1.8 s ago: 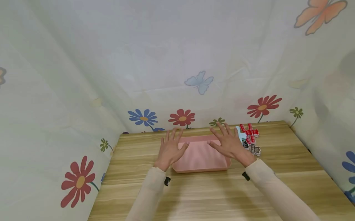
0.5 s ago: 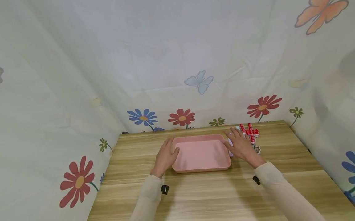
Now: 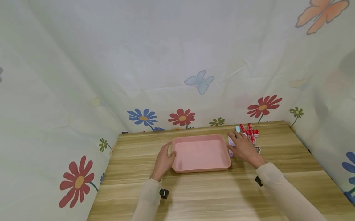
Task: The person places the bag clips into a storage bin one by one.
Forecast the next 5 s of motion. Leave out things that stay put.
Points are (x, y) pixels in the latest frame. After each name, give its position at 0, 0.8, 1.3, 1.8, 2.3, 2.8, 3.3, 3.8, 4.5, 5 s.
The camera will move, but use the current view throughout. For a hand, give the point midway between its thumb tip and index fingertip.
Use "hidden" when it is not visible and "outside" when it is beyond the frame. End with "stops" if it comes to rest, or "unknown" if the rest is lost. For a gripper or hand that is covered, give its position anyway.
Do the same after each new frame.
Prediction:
purple bag clip: (231, 145) (231, 145) (231, 145) (231, 144) (230, 145) (231, 144) (232, 141) (224, 141) (209, 143) (200, 146)
left hand: (170, 145) (168, 150) (169, 153) stops
right hand: (223, 138) (227, 142) (228, 142) (228, 142) (228, 141) (229, 141) (229, 138) (221, 138) (206, 140) (198, 143)

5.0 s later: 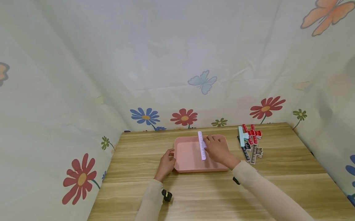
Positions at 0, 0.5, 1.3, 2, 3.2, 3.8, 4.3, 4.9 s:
purple bag clip: (202, 145) (195, 149) (187, 154) (182, 156) stops
right hand: (200, 143) (193, 146) (185, 151) (181, 153) (192, 149) (205, 145) (217, 144) (229, 144)

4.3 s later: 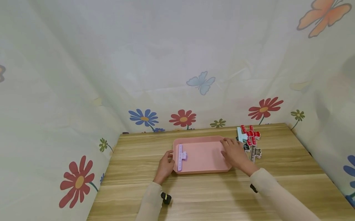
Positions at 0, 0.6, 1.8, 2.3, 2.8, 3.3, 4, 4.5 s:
black bag clip: (246, 148) (246, 148) (246, 148) (243, 151) (243, 152) (238, 153) (231, 149) (222, 147)
light teal bag clip: (241, 136) (241, 136) (241, 136) (241, 136) (240, 137) (238, 139) (237, 136) (232, 138)
right hand: (216, 145) (228, 145) (239, 146) (239, 145) (239, 146) (234, 150) (228, 146) (218, 144)

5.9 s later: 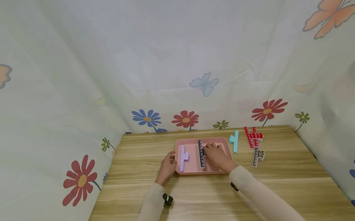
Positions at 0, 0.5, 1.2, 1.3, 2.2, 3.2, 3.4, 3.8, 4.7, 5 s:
black bag clip: (202, 153) (199, 157) (192, 158) stops
right hand: (199, 151) (197, 154) (190, 156) (189, 155) (193, 153) (214, 146) (219, 146) (234, 145) (255, 149) (256, 152)

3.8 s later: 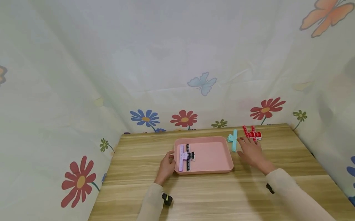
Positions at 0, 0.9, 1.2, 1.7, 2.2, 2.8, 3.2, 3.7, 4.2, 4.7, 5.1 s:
gray bag clip: (256, 155) (256, 155) (256, 155) (255, 155) (255, 155) (255, 155) (256, 154) (253, 153) (248, 151) (240, 147) (232, 147)
right hand: (233, 144) (253, 148) (255, 151) (255, 152) (253, 152) (253, 152) (254, 153) (252, 151) (246, 148) (237, 145) (230, 144)

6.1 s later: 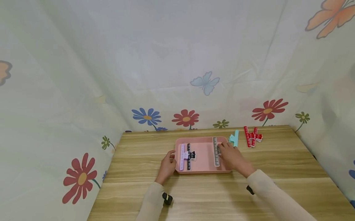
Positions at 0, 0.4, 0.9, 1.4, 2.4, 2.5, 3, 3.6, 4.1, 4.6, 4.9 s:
gray bag clip: (216, 152) (211, 152) (204, 156) (200, 157) stops
right hand: (213, 149) (208, 150) (202, 153) (198, 154) (199, 149) (200, 149) (208, 147) (216, 143) (227, 137) (235, 136) (239, 135)

